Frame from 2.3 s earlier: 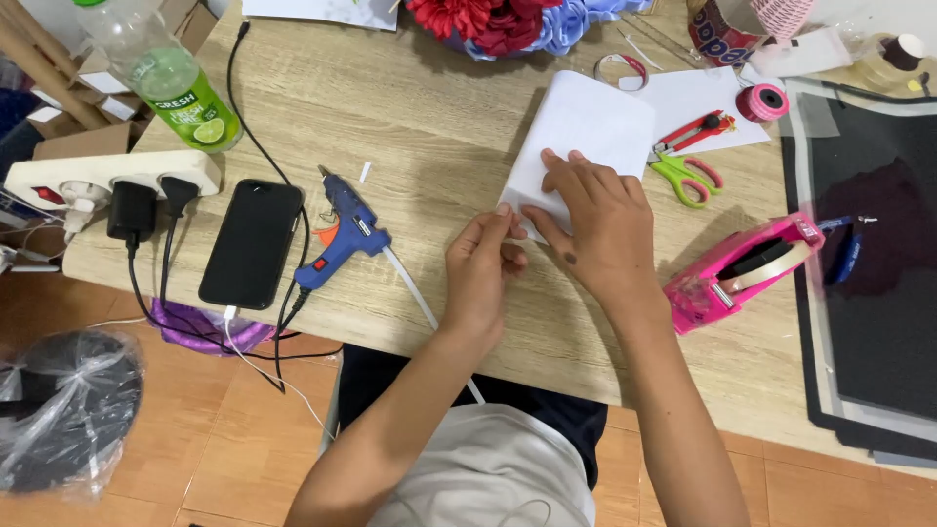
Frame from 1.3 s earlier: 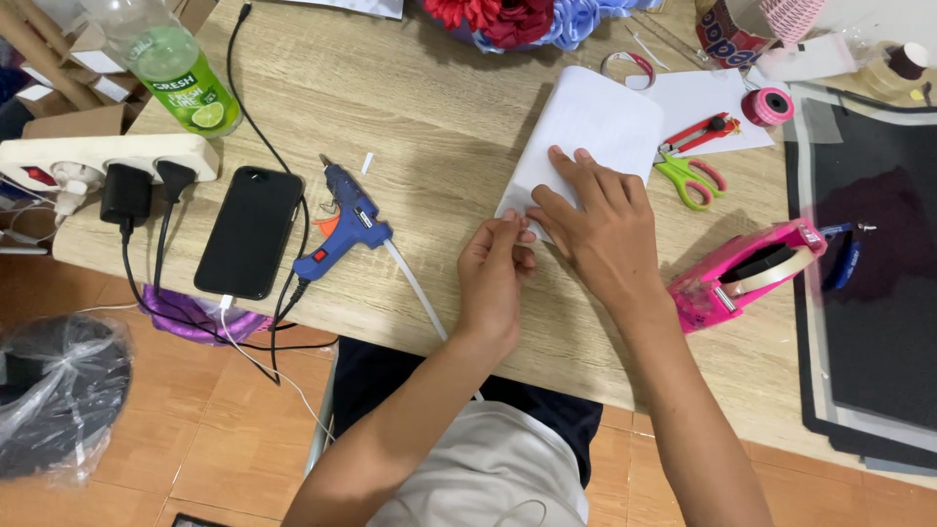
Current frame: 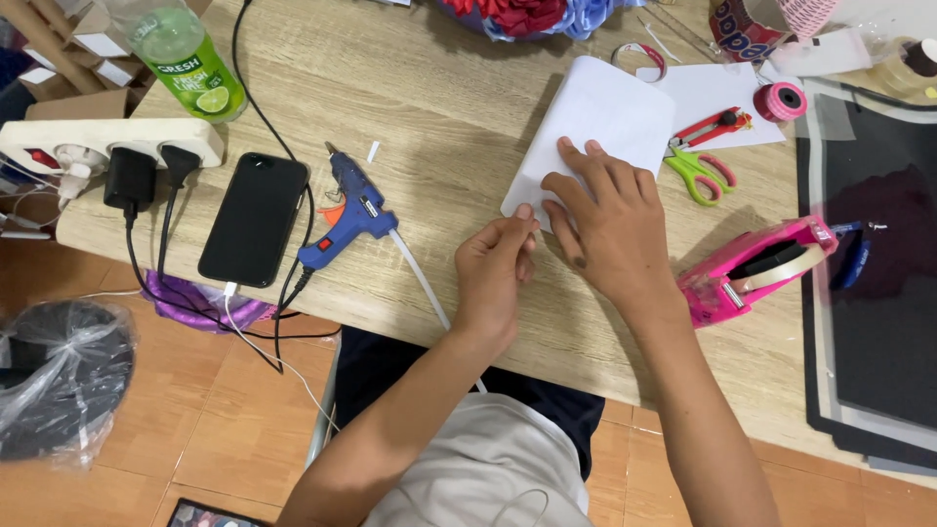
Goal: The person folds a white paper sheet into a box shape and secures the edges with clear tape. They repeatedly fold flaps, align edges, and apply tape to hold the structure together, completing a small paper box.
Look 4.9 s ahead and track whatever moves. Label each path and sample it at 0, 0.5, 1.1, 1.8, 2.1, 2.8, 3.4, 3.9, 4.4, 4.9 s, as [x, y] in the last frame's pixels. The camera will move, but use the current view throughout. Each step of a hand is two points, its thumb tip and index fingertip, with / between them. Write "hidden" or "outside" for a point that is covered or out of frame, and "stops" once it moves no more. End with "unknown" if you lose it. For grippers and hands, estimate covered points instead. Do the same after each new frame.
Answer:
piece of clear tape: hidden hidden hidden hidden hidden [531, 225] [538, 232] [544, 240] [547, 225] hidden
left hand: [526, 208]/[536, 228] [519, 198]/[533, 216] [531, 202]/[538, 216] [539, 211]/[546, 212] [540, 203]/[552, 213] [536, 232]/[539, 223] [524, 252]/[528, 236] [524, 188]/[541, 167] [538, 192]/[553, 191] [539, 195]/[550, 194]
right hand: [543, 199]/[546, 184] [540, 200]/[551, 186] [542, 202]/[521, 182] [548, 204]/[524, 172] [554, 205]/[519, 170] [539, 192]/[548, 148] [559, 201]/[548, 167] [561, 256]/[557, 248] [553, 229]/[541, 228] [525, 266]/[527, 275]

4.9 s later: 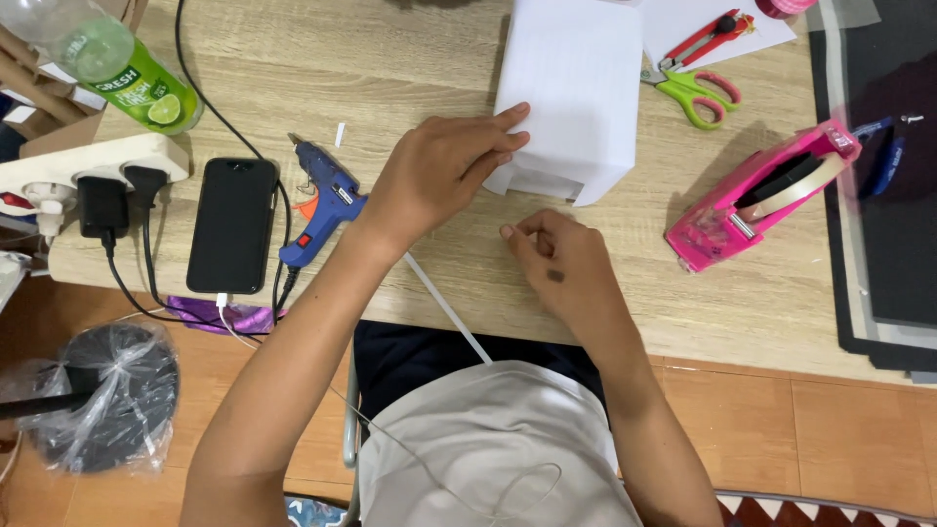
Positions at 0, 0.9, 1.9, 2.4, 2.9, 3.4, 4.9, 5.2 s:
white paper box: [568, 97] [568, 104] [566, 109] [567, 108] [568, 107] [566, 102] [573, 92] [575, 78]
left hand: [512, 153]/[523, 150] [501, 156]/[522, 145] [504, 157]/[521, 140] [505, 156]/[523, 139] [506, 156]/[521, 143] [505, 158]/[521, 140] [531, 182]/[521, 154] [606, 179]/[618, 133]
right hand: [512, 232]/[517, 240] [613, 186]/[585, 137] [527, 199]/[532, 201] [537, 210]/[528, 208] [513, 179]/[536, 200] [522, 174]/[530, 183] [624, 193]/[622, 126] [601, 198]/[624, 127]

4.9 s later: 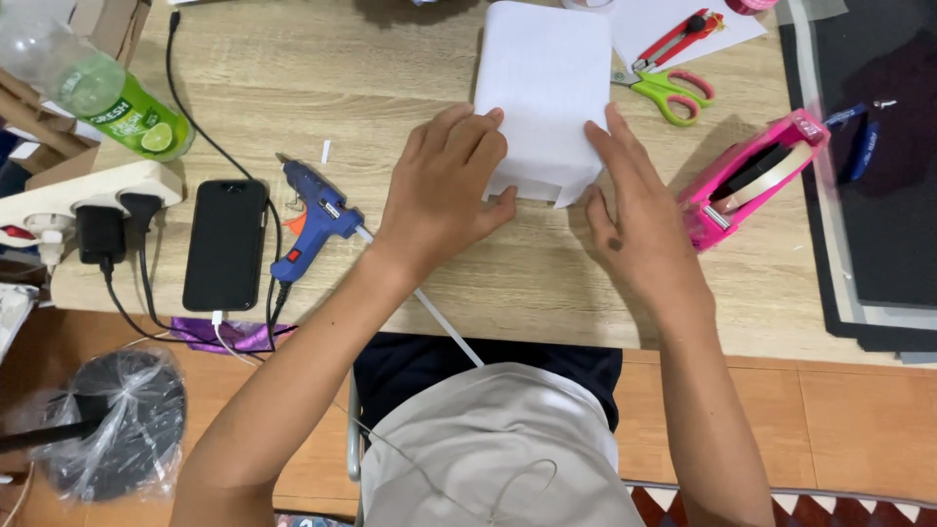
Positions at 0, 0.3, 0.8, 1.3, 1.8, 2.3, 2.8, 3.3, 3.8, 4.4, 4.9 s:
left hand: [508, 188]/[494, 161] [579, 181]/[586, 136] [584, 171]/[579, 148] [755, 199]/[761, 152] [734, 247]/[738, 201] [623, 224]/[622, 227] [585, 178]/[577, 185] [578, 178]/[568, 184] [566, 179]/[559, 182] [569, 175]/[562, 183] [563, 196]/[558, 188]
right hand: [596, 193]/[587, 129] [575, 199]/[591, 130] [585, 188]/[599, 168] [723, 236]/[748, 226] [717, 233]/[729, 230] [719, 234]/[734, 229] [640, 185]/[641, 135] [605, 157]/[605, 139] [594, 155]/[593, 149] [595, 156]/[596, 152] [597, 158]/[599, 156]

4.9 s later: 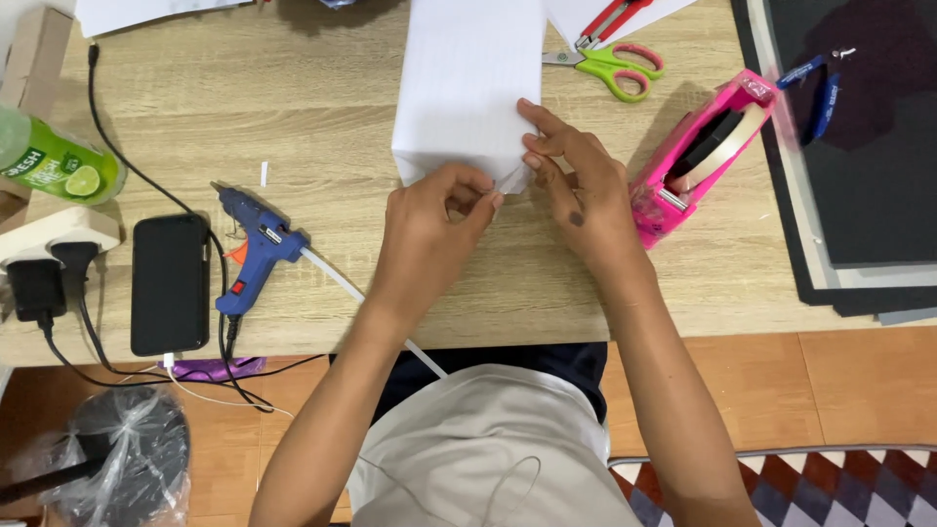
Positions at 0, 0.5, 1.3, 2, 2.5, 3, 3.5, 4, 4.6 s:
white paper box: [468, 91] [469, 102] [472, 89] [470, 89] [472, 106] [438, 83] [457, 125] [454, 95] [454, 95]
pink tape dispenser: [700, 155] [700, 155] [700, 155] [700, 155] [700, 155] [700, 155] [700, 155] [712, 149] [718, 146]
left hand: [495, 198]/[491, 190] [491, 177]/[441, 150] [491, 170]/[469, 116] [443, 195]/[450, 113] [431, 201]/[372, 88] [402, 232]/[321, 108] [456, 224]/[449, 147] [660, 202]/[705, 152] [690, 230]/[695, 168]
right hand: [525, 155]/[528, 152] [533, 157]/[526, 155] [523, 159]/[526, 150] [518, 170]/[530, 149] [564, 169]/[582, 156] [552, 212]/[580, 182] [503, 247]/[516, 233] [670, 221]/[687, 212] [672, 227]/[679, 220]

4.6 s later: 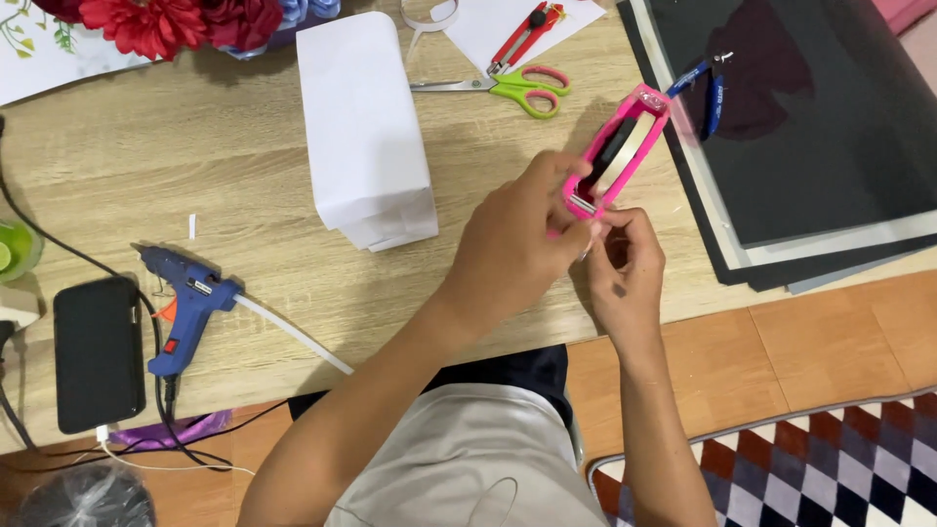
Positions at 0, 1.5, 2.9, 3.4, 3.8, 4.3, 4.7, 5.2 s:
white paper box: [366, 132] [366, 132] [368, 141] [371, 144] [376, 143] [375, 139] [373, 120] [395, 191]
pink tape dispenser: [615, 154] [593, 172] stops
piece of clear tape: [589, 243] [388, 240] [398, 242] [389, 229] hidden hidden hidden hidden
left hand: [589, 234]/[586, 178] [390, 249]/[405, 281] [391, 255]/[398, 251] [389, 236]/[404, 250] [397, 230]/[393, 238] [400, 228]/[389, 254] [390, 249]/[375, 268] [326, 235]/[305, 193]
right hand: [587, 231]/[592, 224] [396, 244]/[386, 230] [379, 204]/[375, 181] [380, 199]/[386, 188] [382, 202]/[384, 187] [380, 202]/[379, 184] [399, 192]/[402, 166] [448, 311]/[452, 281]

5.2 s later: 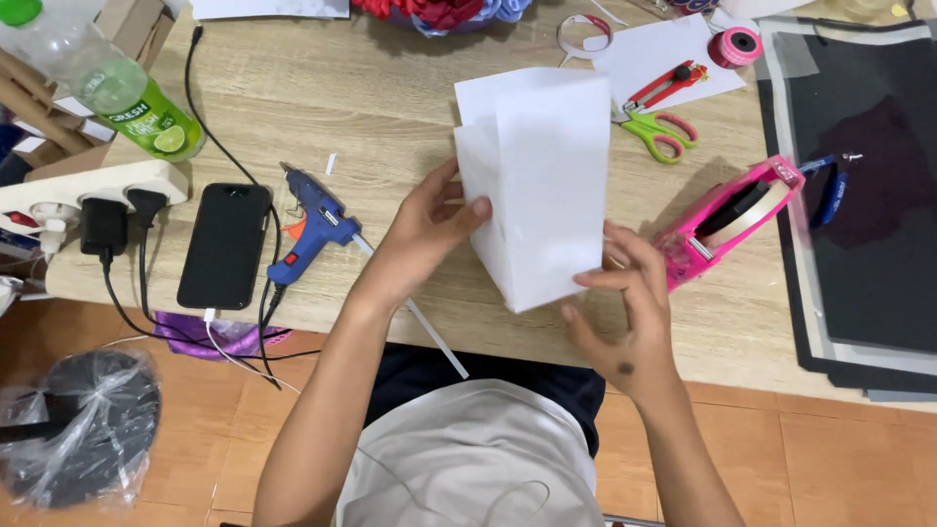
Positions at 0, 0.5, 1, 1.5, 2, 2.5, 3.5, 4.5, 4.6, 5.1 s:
white paper box: [537, 183] [541, 163] [554, 208] [553, 202] [555, 203] [557, 199] [536, 216] [524, 221] [524, 221] [522, 213]
left hand: [498, 199]/[467, 160] [513, 249]/[461, 186] [519, 311]/[489, 271] [525, 294]/[499, 238] [530, 306]/[495, 223] [498, 324]/[487, 228] [537, 310]/[498, 234] [567, 303]/[572, 245] [578, 308]/[560, 252] [575, 293]/[540, 258]
right hand: [563, 302]/[581, 275] [554, 246]/[560, 225] [598, 320]/[632, 286] [530, 288]/[519, 269] [505, 275]/[510, 232] [506, 274]/[505, 234] [536, 307]/[606, 277] [554, 303]/[562, 253] [585, 300]/[590, 194] [574, 180]/[576, 201]

